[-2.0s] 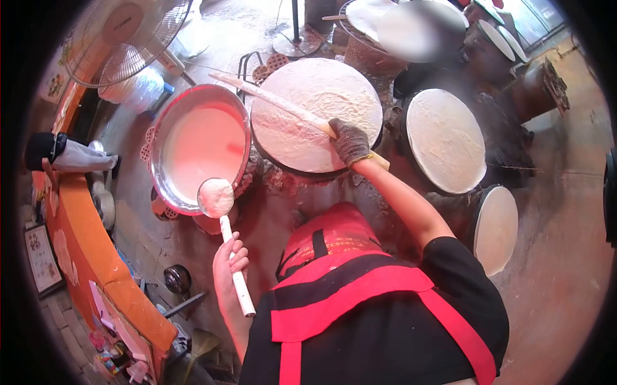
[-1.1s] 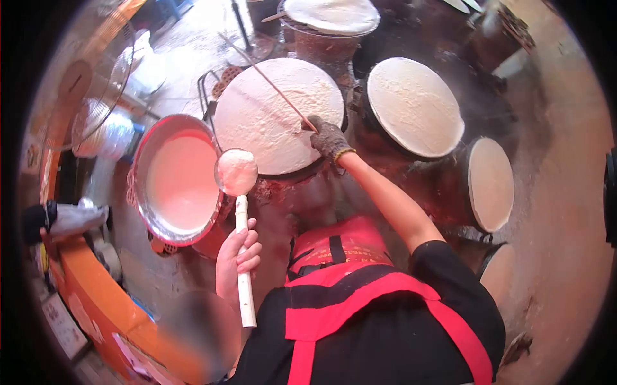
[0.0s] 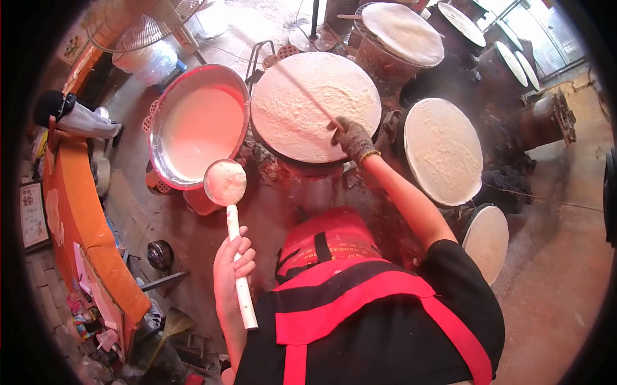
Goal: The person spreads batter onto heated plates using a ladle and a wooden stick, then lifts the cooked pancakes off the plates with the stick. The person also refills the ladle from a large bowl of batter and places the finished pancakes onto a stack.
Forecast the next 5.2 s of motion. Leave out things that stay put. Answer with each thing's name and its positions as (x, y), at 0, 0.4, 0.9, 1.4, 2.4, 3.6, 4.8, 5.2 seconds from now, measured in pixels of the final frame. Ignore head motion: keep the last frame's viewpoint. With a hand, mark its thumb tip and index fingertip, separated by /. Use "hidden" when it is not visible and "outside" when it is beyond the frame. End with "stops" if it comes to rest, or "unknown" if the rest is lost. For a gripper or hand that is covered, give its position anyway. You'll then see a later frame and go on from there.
metal ladle with white handle: (233, 227) (222, 218) (229, 199) (270, 189) (476, 262) (203, 142) (175, 158) (174, 135)
long flat wooden stick: (320, 108) (321, 105) (328, 102) (447, 176) (540, 252) (473, 34) (168, 122) (187, 137)
thin round pancake: (486, 244) (486, 244) (486, 244) (486, 244) (511, 290) outside (407, 32) (407, 32)
left hand: (237, 239)/(244, 229) (225, 229)/(232, 221) (229, 210)/(237, 204) (268, 198)/(278, 193) (465, 270)/(473, 272) (202, 150)/(213, 144) (174, 157)/(176, 157) (175, 135)/(175, 134)
right hand: (338, 133)/(332, 127) (337, 133)/(331, 126) (337, 125)/(336, 124) (415, 234)/(421, 230) (514, 287)/(508, 287) (452, 22)/(450, 23) (187, 138)/(183, 126) (211, 163)/(199, 141)

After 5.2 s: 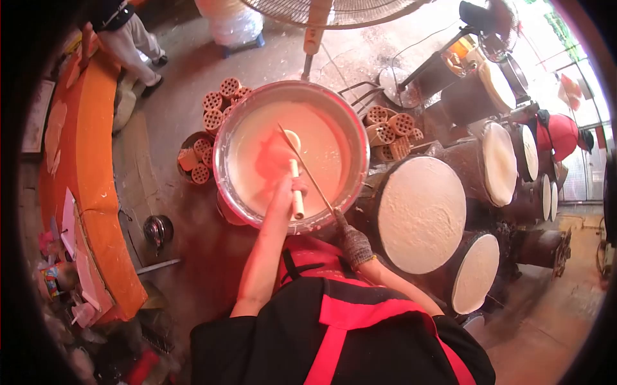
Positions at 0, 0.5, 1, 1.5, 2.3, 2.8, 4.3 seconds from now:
metal ladle with white handle: (294, 171) (225, 178) (282, 231) (476, 350) (466, 364) (491, 366) outside
long flat wooden stick: (319, 191) (367, 204) (433, 277) (434, 372) (442, 373) (451, 371) (460, 351)
left hand: (294, 170)/(297, 172) (233, 180)/(235, 185) (281, 222)/(287, 240) (478, 352)/(470, 350) (462, 365)/(465, 363) (487, 366)/(485, 367) outside
right hand: (343, 237)/(339, 209) (396, 269)/(409, 244) (413, 320)/(427, 307) (412, 382)/(410, 378) (433, 376)/(436, 375) (447, 374)/(449, 371) (453, 356)/(454, 353)

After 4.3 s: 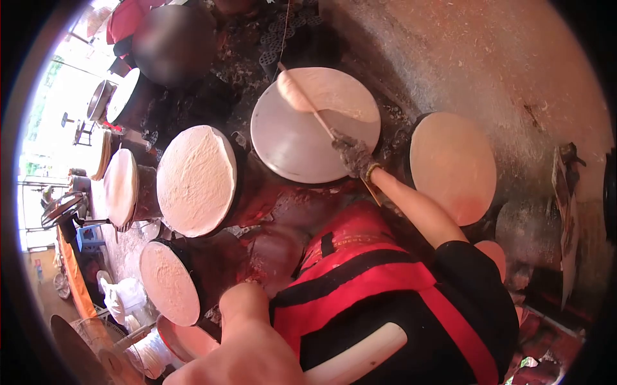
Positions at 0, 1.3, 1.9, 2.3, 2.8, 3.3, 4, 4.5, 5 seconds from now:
metal ladle with white handle: (333, 371) (503, 222) (196, 267) (205, 292) (213, 318) (227, 306) (264, 265) (278, 255) (280, 257)
long flat wooden stick: (327, 128) (332, 114) (351, 175) (295, 177) (281, 194) (298, 208) (371, 166) (380, 155) (353, 170)
left hand: outside (585, 245)/(538, 320) (215, 245)/(230, 265) (222, 291)/(224, 282) (227, 318)/(228, 310) (247, 311)/(248, 310) (275, 276)/(279, 272) (288, 264)/(292, 261) (288, 264)/(289, 264)
right hand: (336, 146)/(334, 137) (351, 125)/(345, 122) (384, 203)/(373, 192) (305, 196)/(293, 200) (277, 205)/(275, 206) (304, 221)/(303, 216) (386, 185)/(379, 177) (369, 175)/(373, 162) (358, 192)/(361, 181)

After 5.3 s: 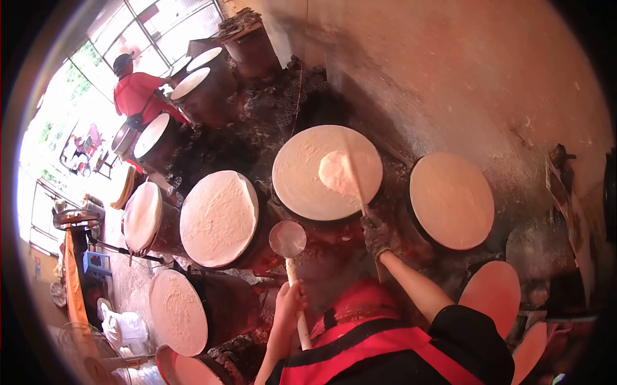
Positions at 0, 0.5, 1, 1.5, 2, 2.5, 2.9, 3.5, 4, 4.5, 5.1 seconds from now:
metal ladle with white handle: (292, 276) (294, 246) (293, 225) (243, 275) (197, 339) (183, 341) (166, 331) (132, 320) (128, 294) (178, 220) (183, 196)
long flat wooden stick: (362, 204) (353, 213) (346, 225) (354, 232) (200, 268) (187, 267) (105, 198) (160, 186) (152, 193) (228, 184) (248, 203)
thin round pancake: (219, 218) (219, 218) (219, 218) (219, 218) (219, 218) (207, 220) (154, 190) (147, 217) stops
left hand: (298, 281)/(301, 283) (302, 250)/(301, 256) (305, 222)/(307, 227) (250, 275)/(251, 278) (199, 340)/(203, 338) (183, 342)/(187, 337) (166, 333)/(169, 327) (133, 322)/(135, 319) (129, 293)/(132, 292) (180, 216)/(176, 213) (184, 209)/(183, 202)
right hand: (363, 218)/(365, 208) (374, 227)/(368, 220) (356, 234)/(352, 226) (352, 257)/(356, 243) (229, 273)/(230, 264) (199, 247)/(201, 242) (114, 196)/(117, 192) (156, 195)/(164, 195) (165, 199)/(165, 196) (255, 189)/(247, 183) (269, 223)/(264, 213)

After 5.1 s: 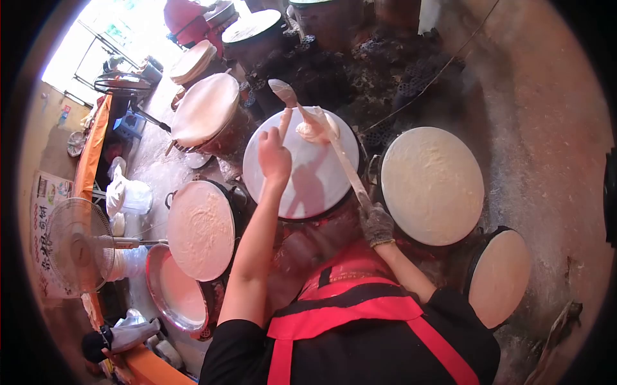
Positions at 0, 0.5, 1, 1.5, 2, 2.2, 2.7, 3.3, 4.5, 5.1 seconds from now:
metal ladle with white handle: (282, 130) (227, 182) (244, 262) (248, 287) (270, 297) (266, 295) (269, 300) (231, 284) (236, 313) (271, 293)
long flat wooden stick: (351, 174) (347, 185) (339, 199) (319, 181) (322, 168) (308, 144) (316, 175) (338, 238) (310, 236) (351, 198)
left hand: (276, 146)/(278, 137) (232, 195)/(231, 191) (250, 263)/(252, 267) (257, 281)/(260, 283) (276, 289)/(276, 284) (272, 286)/(271, 281) (279, 293)/(277, 288) (242, 288)/(243, 279) (247, 318)/(247, 308) (284, 296)/(281, 285)
right hand: (362, 210)/(363, 195) (348, 204)/(349, 191) (332, 200)/(333, 187) (333, 188)/(330, 181) (350, 171)/(342, 164) (338, 163)/(326, 153) (341, 175)/(335, 173) (359, 262)/(355, 248) (317, 248)/(315, 243) (365, 212)/(359, 206)

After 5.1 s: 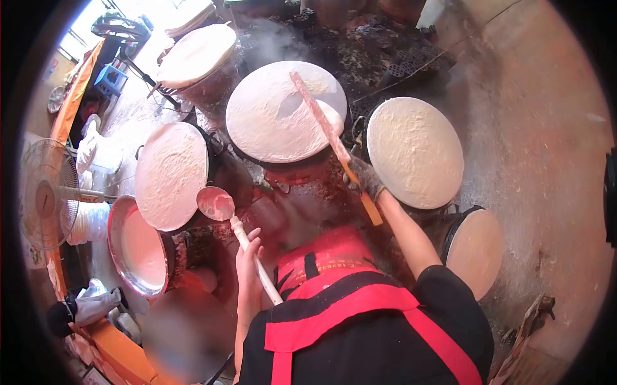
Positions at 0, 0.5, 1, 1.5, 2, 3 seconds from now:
metal ladle with white handle: (242, 238) (234, 224) (231, 219) (235, 225) (260, 159) (219, 280)
long flat wooden stick: (336, 146) (329, 103) (301, 142) (338, 124) (325, 166) (327, 173)
left hand: (257, 241)/(254, 230) (249, 229)/(247, 219) (243, 224)/(248, 218) (243, 232)/(244, 231) (265, 158)/(263, 161) (218, 275)/(222, 273)
right hand: (350, 162)/(343, 157) (327, 113)/(331, 107) (313, 154)/(316, 144) (332, 135)/(331, 127) (325, 192)/(327, 180) (342, 204)/(343, 189)

